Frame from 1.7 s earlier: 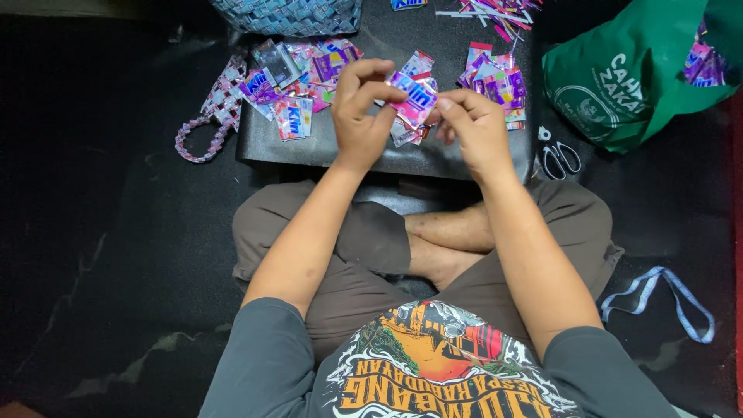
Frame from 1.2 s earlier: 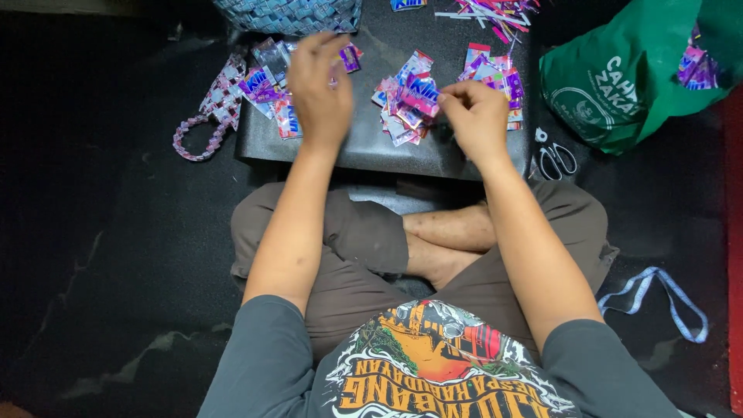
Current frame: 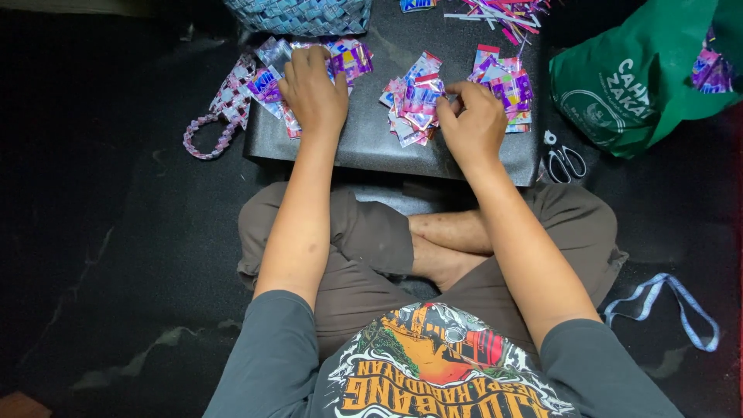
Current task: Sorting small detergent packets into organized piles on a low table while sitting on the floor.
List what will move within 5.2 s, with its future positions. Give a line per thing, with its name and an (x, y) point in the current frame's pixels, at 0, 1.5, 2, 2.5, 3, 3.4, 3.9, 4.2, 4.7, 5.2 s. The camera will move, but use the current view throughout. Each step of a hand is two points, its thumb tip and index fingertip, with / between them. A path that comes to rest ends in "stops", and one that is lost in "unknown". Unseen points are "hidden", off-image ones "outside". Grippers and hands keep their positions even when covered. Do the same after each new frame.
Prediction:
purple packet with yellow patch: (351, 62) (506, 93) (512, 93) (512, 93) (512, 93) (512, 93) (512, 93) (512, 93) hidden hidden
green Rinso packet with white star: hidden (283, 58) (291, 34) (421, 82) (455, 69) (458, 70) (425, 94) (420, 98) stops
green and purple Rinso packet: hidden hidden hidden hidden (404, 95) (396, 77) (387, 61) (409, 75) (505, 84) (507, 88)
left hand: (339, 74)/(328, 56) (298, 77)/(269, 58) (282, 45)/(280, 45) (406, 91)/(391, 99) (395, 84)/(386, 87) (377, 70)/(378, 74) (367, 69)/(367, 58) (387, 80)/(390, 68) (339, 61)/(333, 45) (315, 71)/(289, 51)
right hand: (444, 101)/(445, 92) (529, 103)/(529, 100) (525, 100)/(527, 95) (431, 96)/(439, 87) (471, 78)/(475, 84) (476, 79)/(479, 84) (444, 98)/(443, 97) (462, 83)/(462, 74) (522, 83)/(524, 83) (531, 97)/(534, 92)

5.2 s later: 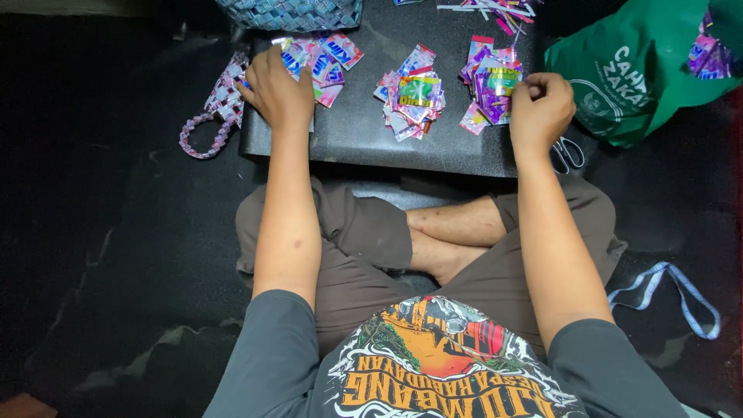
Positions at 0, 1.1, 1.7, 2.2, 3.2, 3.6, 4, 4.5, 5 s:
pale Klin packet with blue logo: hidden (400, 80) (424, 89) (419, 92) hidden hidden hidden hidden hidden
white and red Klin packet: hidden (332, 56) (332, 56) (330, 57) (420, 92) (423, 91) (421, 90) (421, 90) hidden
pink Klin packet: hidden hidden hidden hidden hidden hidden hidden (331, 51) (423, 87)
left hand: (307, 67)/(280, 47) (387, 77)/(391, 65) (324, 70)/(309, 56) (342, 66)/(309, 47) (351, 66)/(343, 59) (312, 74)/(293, 55) (284, 66)/(285, 59) (311, 51)/(305, 30) (345, 65)/(340, 47)
right hand: (526, 88)/(529, 83) (437, 92)/(441, 75) (434, 95)/(440, 91) (445, 85)/(453, 63) (433, 92)/(436, 83) (435, 87)/(444, 79) (460, 80)/(465, 72) (449, 84)/(452, 74) (439, 87)/(444, 82)

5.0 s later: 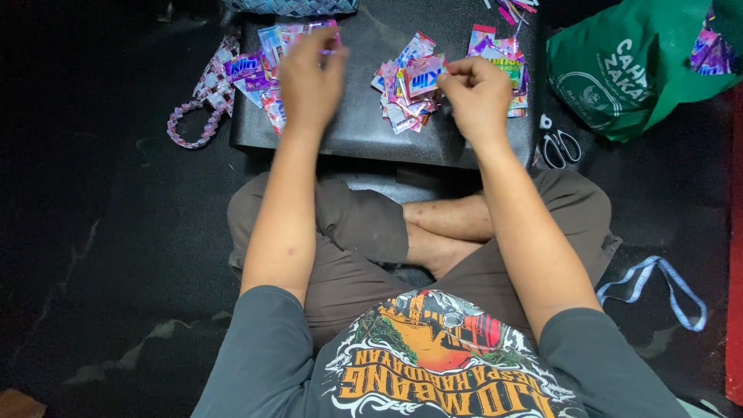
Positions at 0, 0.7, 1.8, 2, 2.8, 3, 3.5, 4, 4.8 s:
purple Klin packet: (329, 34) (330, 33) (377, 47) (412, 77) (422, 76) stops
pink packet with green patch: hidden hidden (307, 49) (307, 49) (307, 49) (309, 51) (396, 76) (506, 74) (510, 69)
left hand: (343, 50)/(338, 31) (336, 47)/(318, 35) (373, 66)/(374, 30) (402, 94)/(408, 33) (313, 57)/(285, 42) (313, 62)/(294, 49) (404, 96)/(397, 64) (299, 37)/(280, 28) (275, 50)/(271, 36)
right hand: (442, 75)/(446, 70) (448, 69)/(455, 63) (425, 72)/(433, 56) (419, 80)/(428, 44) (433, 77)/(446, 50) (438, 71)/(448, 46) (416, 81)/(420, 64) (510, 71)/(517, 64) (516, 74)/(526, 65)

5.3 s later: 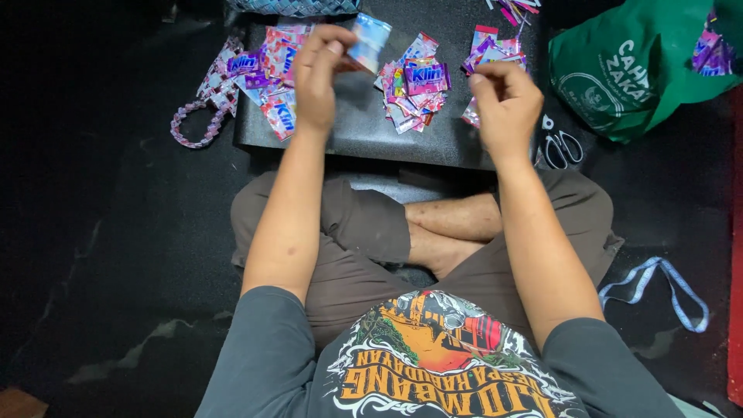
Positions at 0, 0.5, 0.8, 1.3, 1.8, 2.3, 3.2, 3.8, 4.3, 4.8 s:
light blue packet: (368, 43) (419, 77) (433, 76) (500, 76) (494, 74) (497, 71) hidden hidden hidden hidden
purple Klin packet: (306, 72) (306, 72) (306, 72) (306, 72) (312, 66) (404, 71) (417, 76) (418, 78) (418, 78) hidden
pink packet with green patch: hidden hidden hidden hidden hidden hidden (498, 53) (509, 72) stops
purple Klin packet: (244, 64) (244, 64) (244, 64) (244, 64) (244, 64) (244, 64) (244, 64) (252, 60) (239, 30) (384, 77)
left hand: (337, 47)/(353, 42) (409, 85)/(414, 65) (411, 92)/(413, 49) (296, 57)/(278, 54) (303, 61)/(297, 60) (398, 71)/(390, 69) (409, 64)/(395, 57) (265, 62)/(240, 53) (235, 37)/(232, 17) (396, 77)/(385, 74)
right hand: (477, 79)/(476, 72) (437, 77)/(440, 72) (454, 75)/(458, 71) (527, 79)/(521, 76) (513, 70)/(515, 64) (418, 81)/(422, 78) (511, 69)/(516, 69) (525, 80)/(527, 85) (542, 71)/(542, 69) (419, 91)/(414, 83)

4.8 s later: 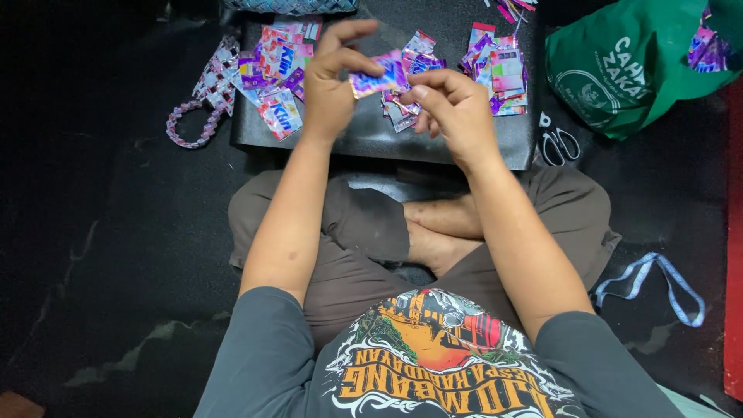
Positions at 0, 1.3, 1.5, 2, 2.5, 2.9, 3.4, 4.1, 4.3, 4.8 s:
purple Klin packet: (381, 77) (415, 74) (417, 72) (419, 72) stops
purple packet with yellow patch: (295, 82) (301, 82) (320, 66) (422, 67) (453, 75) (514, 54) (498, 67) (515, 70) stops
purple packet with yellow patch: hidden hidden hidden hidden hidden hidden (243, 75) (283, 22) (402, 44) (404, 67)
left hand: (393, 76)/(382, 73) (306, 90)/(293, 82) (331, 73)/(323, 63) (425, 87)/(418, 69) (425, 88)/(419, 93) (274, 73)/(244, 74) (256, 84)/(234, 84) (276, 51)/(269, 52) (381, 65)/(376, 65) (386, 85)/(379, 88)
right hand: (416, 90)/(411, 82) (441, 80)/(445, 70) (438, 83)/(443, 74) (441, 79)/(447, 88) (471, 71)/(477, 73) (534, 51)/(534, 48) (522, 58)/(532, 54) (437, 70)/(437, 57) (427, 63)/(431, 56) (421, 75)/(426, 73)

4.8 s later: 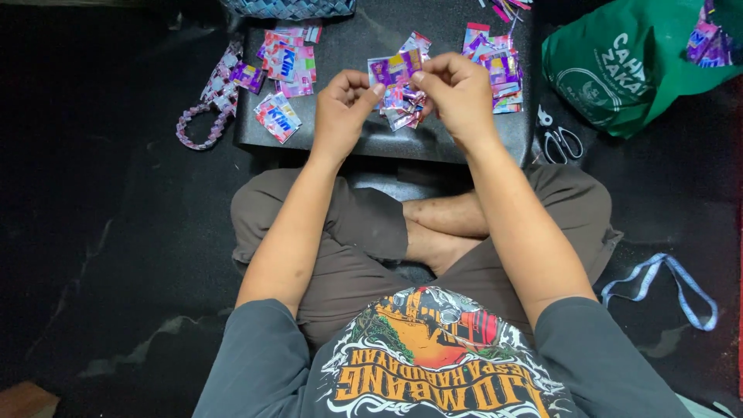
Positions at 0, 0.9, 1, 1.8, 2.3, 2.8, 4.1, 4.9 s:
purple packet with yellow patch: (395, 69) (500, 66) stops
white and red Klin packet: hidden (392, 102) (393, 103) (405, 82) (406, 80) hidden hidden hidden
white and red Klin packet: (277, 117) (277, 117) (277, 117) (277, 117) (286, 118) (319, 88) (399, 67) (401, 66)
pink packet with green patch: hidden hidden hidden hidden hidden hidden (357, 80) (381, 88)
left hand: (379, 87)/(373, 89) (374, 105)/(383, 103) (378, 105)/(384, 104) (283, 97)/(251, 83) (284, 99)/(266, 104) (302, 71)/(317, 78) (338, 91)/(339, 86) (365, 97)/(368, 103)
right hand: (414, 76)/(419, 74) (521, 73)/(521, 72) (517, 68)/(532, 57) (425, 71)/(425, 71) (431, 66)/(430, 65) (394, 81)/(394, 75) (421, 69)/(418, 65) (396, 94)/(399, 92)

